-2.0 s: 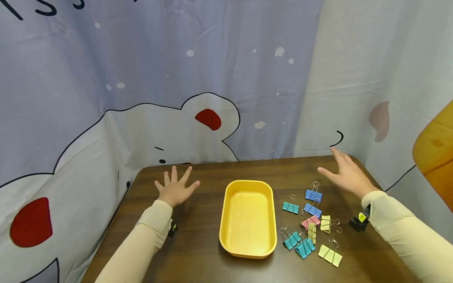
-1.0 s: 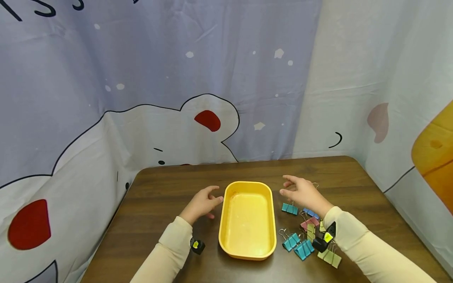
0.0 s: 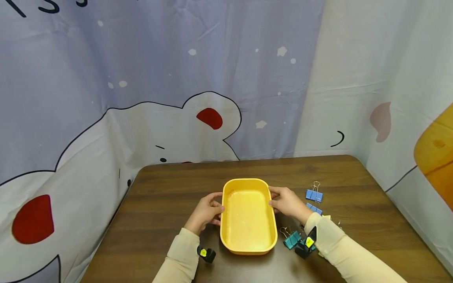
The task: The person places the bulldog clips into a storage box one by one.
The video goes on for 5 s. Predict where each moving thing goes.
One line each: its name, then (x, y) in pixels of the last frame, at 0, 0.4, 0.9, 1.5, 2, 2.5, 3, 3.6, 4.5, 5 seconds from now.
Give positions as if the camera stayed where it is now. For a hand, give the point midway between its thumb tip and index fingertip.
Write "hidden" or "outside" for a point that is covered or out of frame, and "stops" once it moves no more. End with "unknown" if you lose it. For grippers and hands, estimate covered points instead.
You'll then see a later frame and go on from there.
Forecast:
yellow plastic storage box: (248, 216) (245, 213) (243, 206) stops
blue bulldog clip: (314, 195) (314, 195) (314, 195) (314, 195) (314, 195) (314, 195) (315, 195) (313, 188) (276, 179) (253, 193)
left hand: (224, 200) (221, 197) (220, 192) (218, 192) (219, 196) stops
right hand: (267, 193) (264, 190) (262, 186) (264, 184) (295, 166) (316, 172) (313, 182) (312, 175) (275, 165) (251, 178)

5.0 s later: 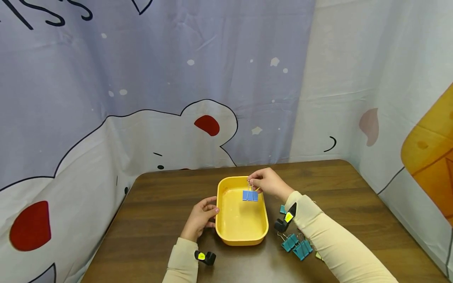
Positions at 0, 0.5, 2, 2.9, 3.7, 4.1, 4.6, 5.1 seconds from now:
blue bulldog clip: (250, 196) (237, 212) (231, 232) stops
right hand: (248, 181) (234, 197) (227, 217) (269, 179) (303, 184) (306, 193) (307, 199) (306, 196)

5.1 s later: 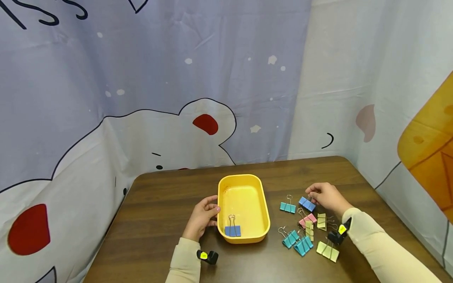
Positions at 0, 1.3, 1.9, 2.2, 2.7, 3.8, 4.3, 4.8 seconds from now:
blue bulldog clip: (307, 204) (265, 185) (245, 195) (241, 200) (236, 208) (231, 220) stops
right hand: (306, 193) (264, 174) (244, 182) (239, 187) (234, 196) (228, 208) (228, 207) (239, 194)

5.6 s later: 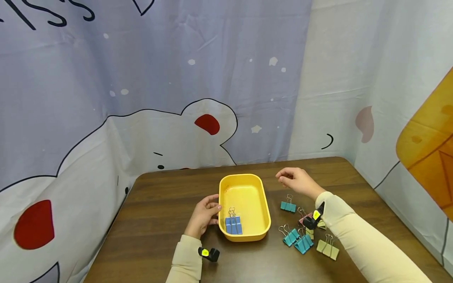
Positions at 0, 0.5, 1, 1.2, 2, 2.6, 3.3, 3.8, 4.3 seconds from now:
teal bulldog clip: (288, 207) (288, 207) (288, 207) (288, 207) (286, 204) (276, 193) (251, 190) (239, 202) (233, 209)
right hand: (277, 178) (288, 183) (288, 190) (287, 192) (284, 192) (276, 181) (251, 179) (238, 189) (232, 197)

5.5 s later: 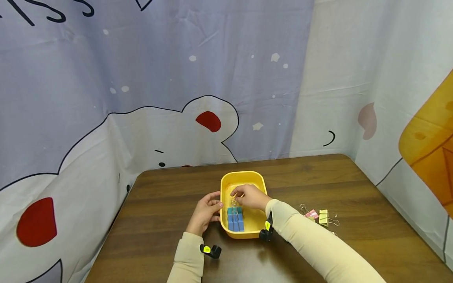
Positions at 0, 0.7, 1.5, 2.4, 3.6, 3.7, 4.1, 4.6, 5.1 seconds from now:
yellow plastic storage box: (246, 204) (246, 205) (246, 205) (246, 204) (249, 206) (251, 207) (256, 209) (260, 211) (261, 211)
teal bulldog clip: (235, 211) (251, 212) stops
teal bulldog clip: (293, 235) (293, 235) (293, 235) (294, 234) (292, 214) (292, 210) (281, 196) (259, 194) (252, 202)
left hand: (222, 197) (222, 197) (222, 197) (222, 197) (225, 199) (226, 200) (231, 200) (235, 202) (235, 202)
right hand: (233, 197) (263, 177) (277, 199) (285, 222) (286, 201) (286, 197) (276, 183) (257, 181) (249, 189)

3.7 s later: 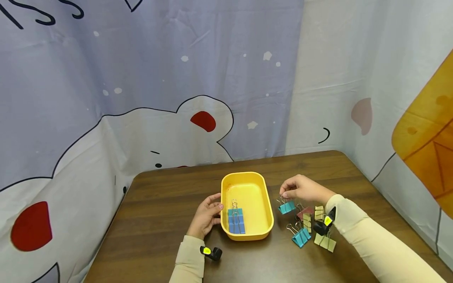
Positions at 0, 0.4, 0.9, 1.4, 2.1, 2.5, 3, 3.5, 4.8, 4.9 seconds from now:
yellow plastic storage box: (247, 206) (252, 207) (256, 209) stops
teal bulldog clip: (287, 208) (276, 194) (255, 193) (248, 201) (244, 208) stops
left hand: (222, 199) (227, 200) (231, 201) stops
right hand: (281, 195) (271, 182) (252, 179) (244, 188) (241, 195) (241, 195) (253, 184) (273, 191) (294, 224) (295, 224)

